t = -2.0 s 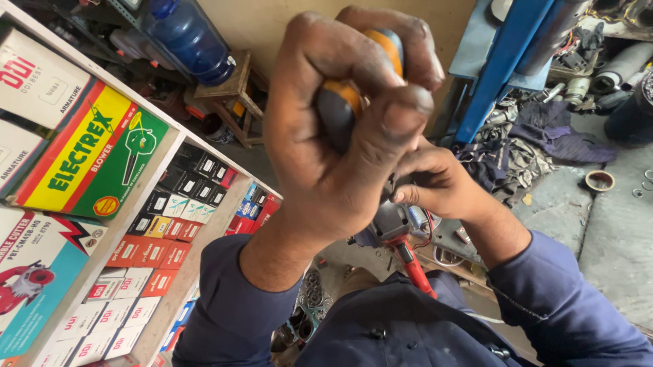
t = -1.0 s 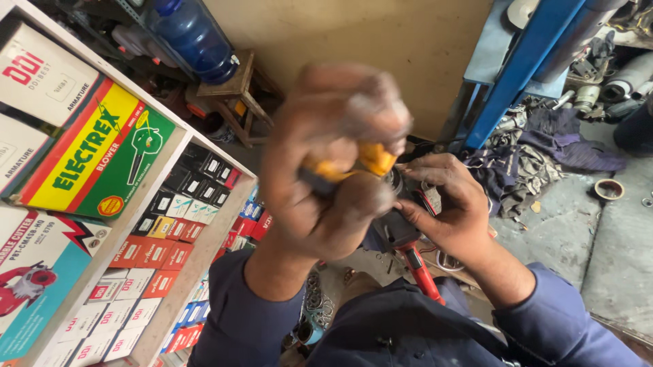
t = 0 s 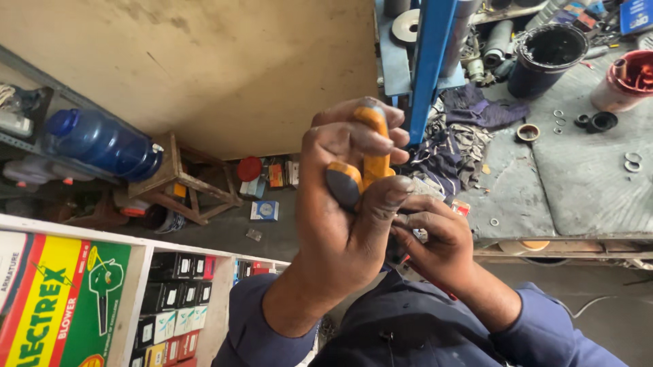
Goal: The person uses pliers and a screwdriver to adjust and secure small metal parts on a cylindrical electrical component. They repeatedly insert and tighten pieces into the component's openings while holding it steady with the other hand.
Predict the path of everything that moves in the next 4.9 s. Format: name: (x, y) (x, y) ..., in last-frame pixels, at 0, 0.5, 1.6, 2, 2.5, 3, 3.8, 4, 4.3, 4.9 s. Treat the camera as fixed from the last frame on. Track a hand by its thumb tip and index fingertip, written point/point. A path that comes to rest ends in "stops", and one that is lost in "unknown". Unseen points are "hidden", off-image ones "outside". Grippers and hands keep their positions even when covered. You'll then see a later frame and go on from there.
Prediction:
orange and grey handled pliers: (365, 168) (341, 193) (329, 179) (331, 179) (392, 175) (384, 164) (357, 165) (352, 165) (344, 170) (352, 174)
grey electric drill with red handle: (400, 250) (389, 247) (388, 245) (388, 242) (410, 246) (399, 242) (387, 239) stops
left hand: (403, 185)/(378, 150) (339, 212)/(322, 159) (253, 163)/(275, 139) (307, 186)/(293, 160) (449, 193)/(392, 165) (435, 162)/(382, 151) (383, 170)/(338, 156) (373, 168)/(331, 156) (357, 174)/(316, 162) (381, 176)/(336, 163)
right hand: (393, 230)/(400, 224) (398, 230)/(395, 221) (411, 235)/(408, 232) (395, 221)/(391, 212) (399, 220)/(370, 180) (382, 217)/(355, 196) (378, 218)/(352, 197) (384, 219)/(351, 200) (379, 216)/(349, 199) (378, 218)/(354, 200)

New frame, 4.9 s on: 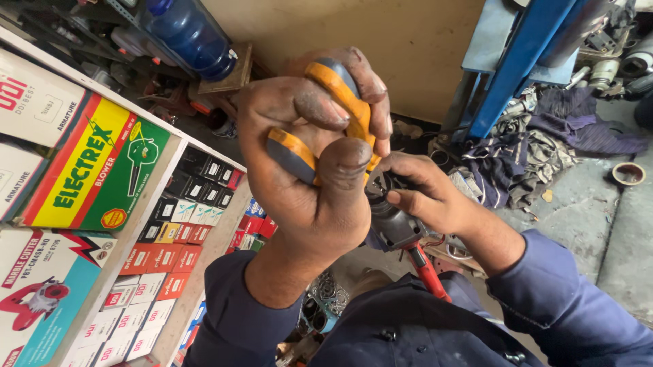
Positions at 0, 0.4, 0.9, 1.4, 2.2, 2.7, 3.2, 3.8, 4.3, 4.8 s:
orange and grey handled pliers: (335, 138) (306, 171) (346, 169) (315, 149) (388, 113) (427, 131) (417, 172) (212, 162) (304, 193) (342, 229)
grey electric drill with red handle: (394, 221) (393, 221) (390, 218) (391, 217) (399, 245) (416, 260) (434, 285) (386, 210) (383, 205) (389, 214)
left hand: (360, 152)/(329, 118) (312, 195)/(288, 161) (375, 190)/(367, 149) (361, 174)/(355, 134) (448, 159)/(435, 87) (491, 190)/(484, 104) (454, 187)/(459, 133) (302, 164)/(273, 128) (318, 198)/(314, 185) (349, 247)/(358, 230)
right hand: (394, 199)/(378, 171) (390, 198)/(367, 172) (392, 196)/(390, 152) (397, 197)/(399, 156) (385, 143)/(403, 95) (409, 174)/(416, 130) (422, 187)/(413, 160) (370, 229)/(365, 189) (372, 223)/(388, 168) (372, 224)/(435, 223)

